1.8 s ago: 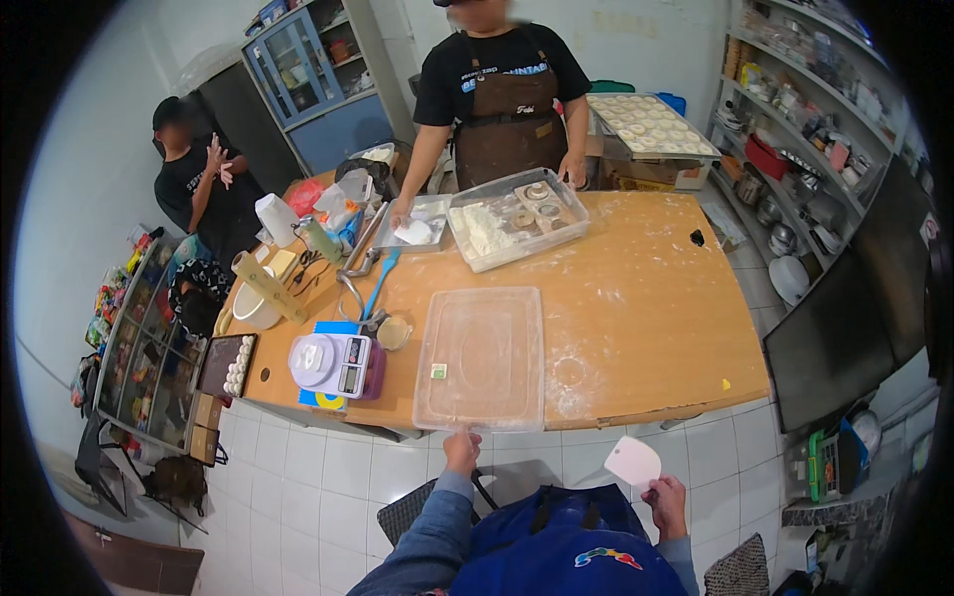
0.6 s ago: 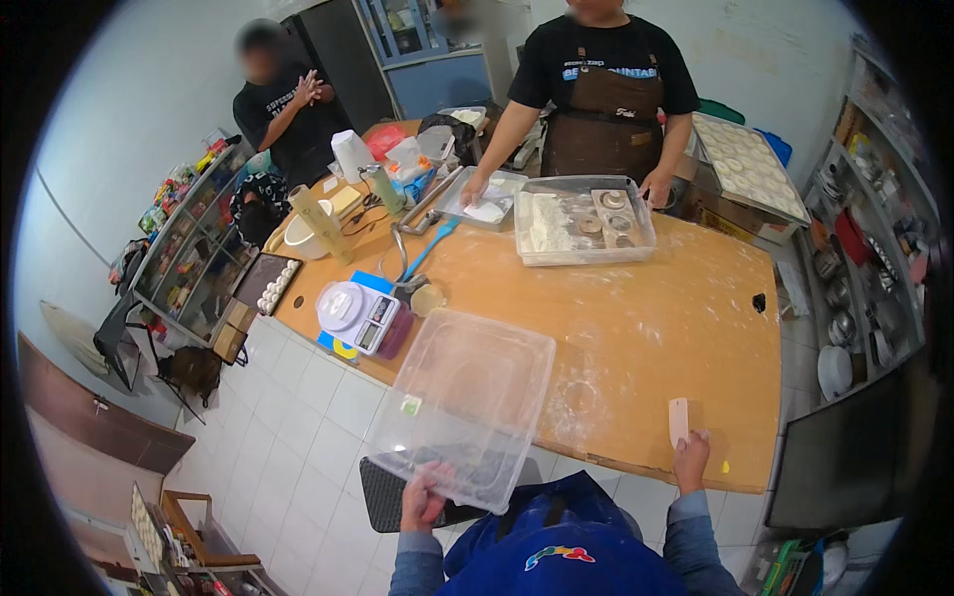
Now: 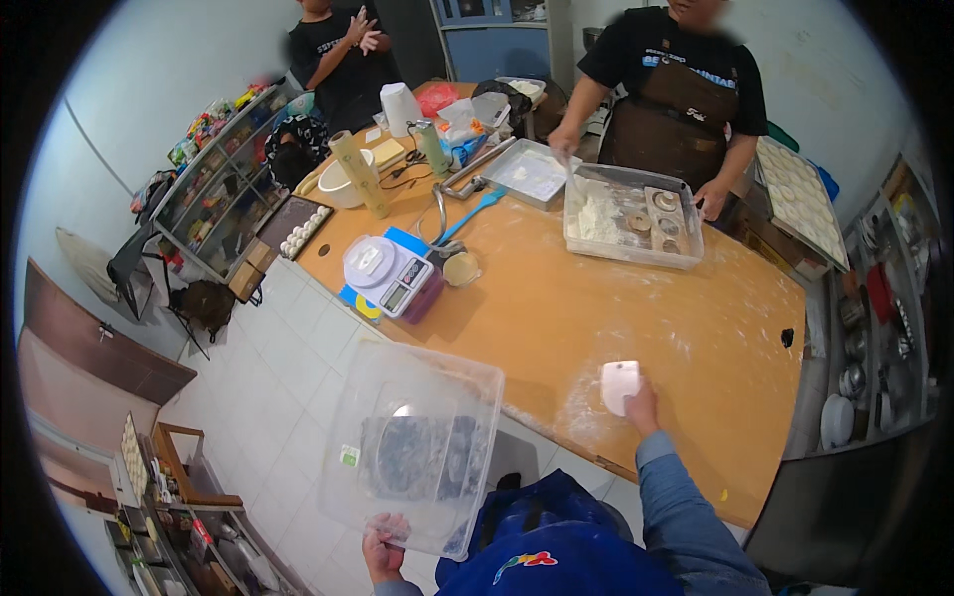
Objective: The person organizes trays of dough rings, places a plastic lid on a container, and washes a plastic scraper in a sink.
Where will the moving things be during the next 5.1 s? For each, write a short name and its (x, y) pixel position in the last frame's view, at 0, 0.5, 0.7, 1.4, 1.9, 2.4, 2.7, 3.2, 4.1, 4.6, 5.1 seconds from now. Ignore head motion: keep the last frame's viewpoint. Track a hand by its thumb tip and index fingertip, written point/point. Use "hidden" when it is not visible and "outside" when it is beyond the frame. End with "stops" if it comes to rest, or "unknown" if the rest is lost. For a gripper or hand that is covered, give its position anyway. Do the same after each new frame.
clear plastic container lid: (413, 444) (395, 448) (403, 444) (440, 412) (476, 381) (447, 371) (406, 355) (361, 353) (409, 346) (441, 344) (503, 349)
pink plastic dough scraper: (620, 386) (647, 326) (597, 341) (590, 384) (631, 407) (607, 429) (575, 413) (521, 403) (517, 401) (588, 384) (574, 405)
left hand: (387, 535)/(385, 514) (385, 548)/(380, 527) (389, 545)/(384, 525) (405, 496)/(407, 475) (440, 449)/(445, 426) (410, 434)/(417, 408) (373, 426)/(380, 393) (343, 433)/(349, 401) (378, 428)/(386, 394) (399, 425)/(405, 395) (440, 424)/(446, 396)
right hand: (628, 397)/(634, 379) (656, 333)/(659, 317) (616, 346)/(613, 332) (613, 394)/(613, 373) (629, 423)/(639, 406) (606, 436)/(615, 429) (573, 430)/(582, 419) (522, 418)/(533, 408) (522, 412)/(530, 403) (597, 396)/(603, 384) (590, 394)/(586, 385)

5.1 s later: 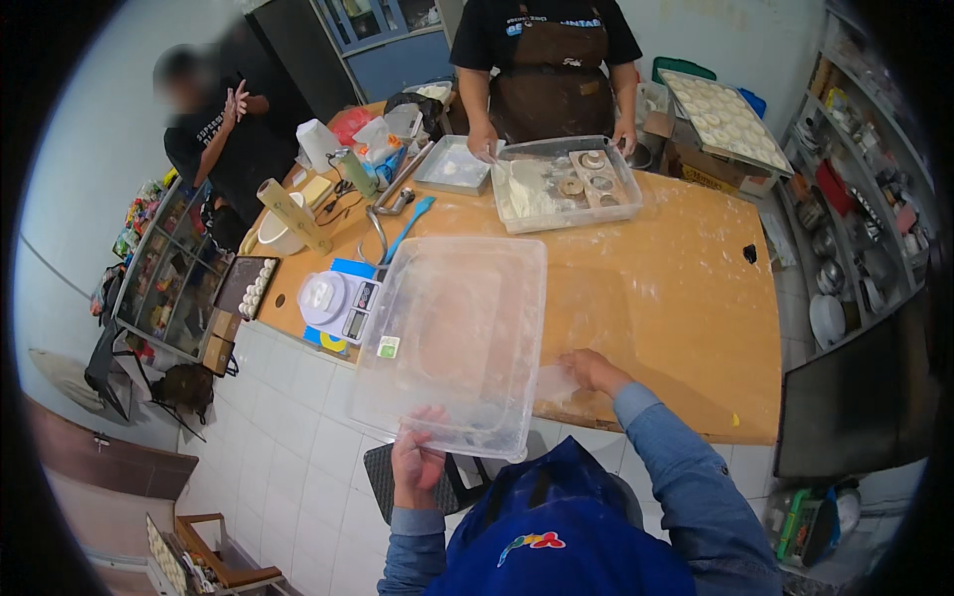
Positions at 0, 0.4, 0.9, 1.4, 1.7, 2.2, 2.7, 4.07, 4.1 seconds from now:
pink plastic dough scraper: (556, 381) (561, 373) (573, 367) (587, 387) (587, 380) (565, 385) (581, 382) (547, 406) (550, 404)
left hand: (425, 435)/(424, 406) (447, 421)/(447, 397) (449, 411)/(450, 392) (425, 394)/(436, 387) (464, 429)/(476, 424) (529, 422)/(548, 411) (514, 409)/(535, 396) (525, 421)/(545, 416) (526, 422)/(546, 418)
right hand: (568, 367)/(562, 359) (561, 363)/(559, 360) (598, 361)/(592, 353) (606, 394)/(609, 384) (613, 385)/(616, 372) (584, 387)/(584, 374) (594, 389)/(593, 378) (570, 413)/(564, 403) (574, 412)/(569, 402)

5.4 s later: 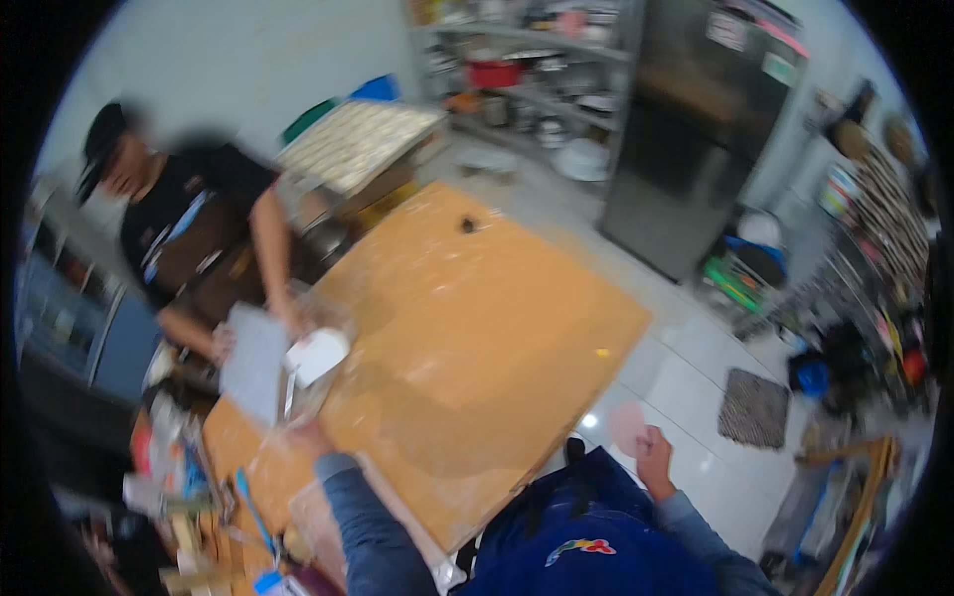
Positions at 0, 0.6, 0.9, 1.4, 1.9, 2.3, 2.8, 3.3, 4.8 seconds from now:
pink plastic dough scraper: (628, 428) (748, 397) (813, 364) (830, 320) (851, 279) (871, 277) (877, 251) (881, 238) (871, 246)
left hand: (303, 429)/(297, 425) (489, 395)/(486, 398) (747, 333)/(755, 338) (831, 313)/(830, 318) (851, 274)/(848, 278) (871, 272)/(868, 274) (876, 247)/(874, 246) (881, 236)/(879, 236) (870, 242)/(868, 243)
right hand: (640, 438)/(641, 429) (758, 403)/(758, 398) (818, 373)/(814, 370) (833, 329)/(829, 328) (866, 316)/(863, 318) (888, 324)/(888, 325) (894, 262)/(893, 262) (893, 225)/(891, 226) (876, 210)/(876, 209)

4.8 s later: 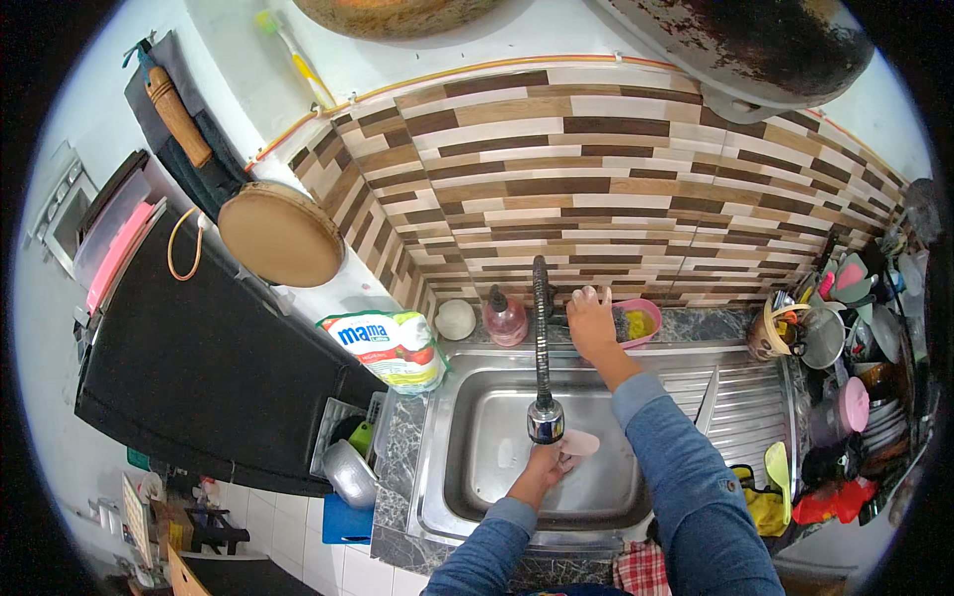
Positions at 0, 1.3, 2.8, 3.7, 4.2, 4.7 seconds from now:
pink plastic dough scraper: (575, 444) (528, 457) (562, 452) (558, 462) (571, 446) (586, 454)
yellow sponge: (637, 322) (637, 322) hidden (619, 313) (587, 459) (583, 465)
left hand: (564, 442)/(567, 436) (536, 461)/(541, 459) (545, 431)/(562, 426) (540, 435)/(563, 434) (575, 432)/(605, 439) (567, 437)/(604, 442)
right hand: (573, 313)/(573, 304) (531, 451)/(532, 456) (616, 324)/(617, 318) (621, 317)/(615, 311) (585, 454)/(585, 440) (588, 477)/(583, 451)

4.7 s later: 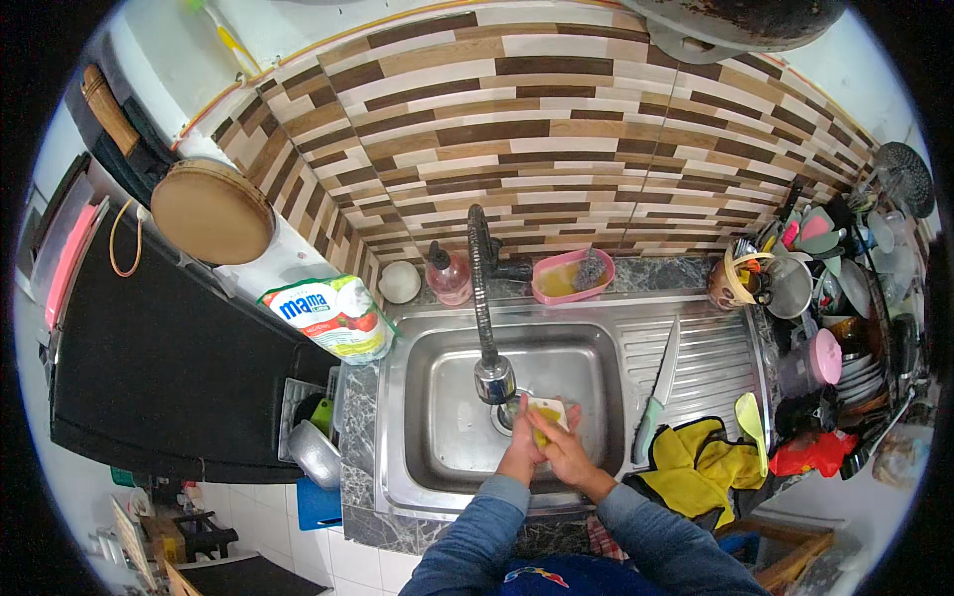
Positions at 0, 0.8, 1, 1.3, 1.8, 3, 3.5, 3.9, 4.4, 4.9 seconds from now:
pink plastic dough scraper: (546, 414) (544, 416) (563, 417) (569, 432) (558, 428) (554, 430) (552, 433) (551, 435) (549, 437) (566, 428)
yellow sponge: (544, 426) (558, 437) (597, 427) (607, 409) (614, 404) hidden (532, 438) (538, 454) (576, 438) (586, 435)
left hand: (524, 398)/(564, 401) (524, 386)/(557, 393) (530, 395)/(558, 403) (548, 418)/(584, 421) (537, 419)/(574, 415) (549, 400)/(574, 399) (540, 404)/(565, 401) (537, 405)/(559, 400) (530, 412)/(541, 419) (504, 394)/(505, 400)
right hand: (549, 439)/(541, 411) (555, 459)/(551, 429) (579, 433)/(579, 422) (583, 428)/(587, 416) (591, 405)/(602, 399) (553, 391)/(556, 374) (537, 403)/(536, 389) (541, 421)/(545, 400) (560, 414)/(563, 413) (578, 419)/(587, 413)

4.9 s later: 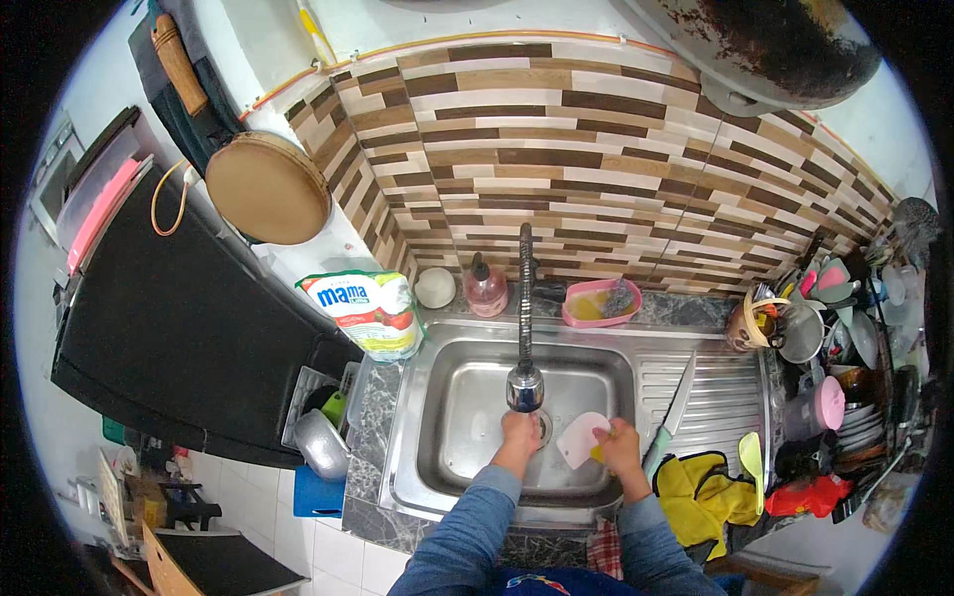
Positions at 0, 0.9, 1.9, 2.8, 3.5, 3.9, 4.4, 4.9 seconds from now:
pink plastic dough scraper: (583, 440) (580, 453) (580, 453) (580, 453) (580, 453) (576, 452) (569, 457) (509, 436)
yellow sponge: (599, 448) (601, 434) hidden (589, 326) (588, 299) stops
left hand: (527, 402)/(527, 407) (528, 399)/(532, 410) (505, 403)/(531, 406) (540, 421)/(544, 425) (527, 403)/(537, 407) (535, 410)/(543, 410) (525, 433)/(526, 436) (494, 439)/(494, 439)
right hand: (594, 432)/(602, 428) (597, 418)/(604, 410) (503, 409)/(503, 408) (588, 332)/(587, 328) (521, 413)/(516, 415) (580, 453)/(590, 431) (567, 471)/(585, 434) (515, 432)/(514, 423)

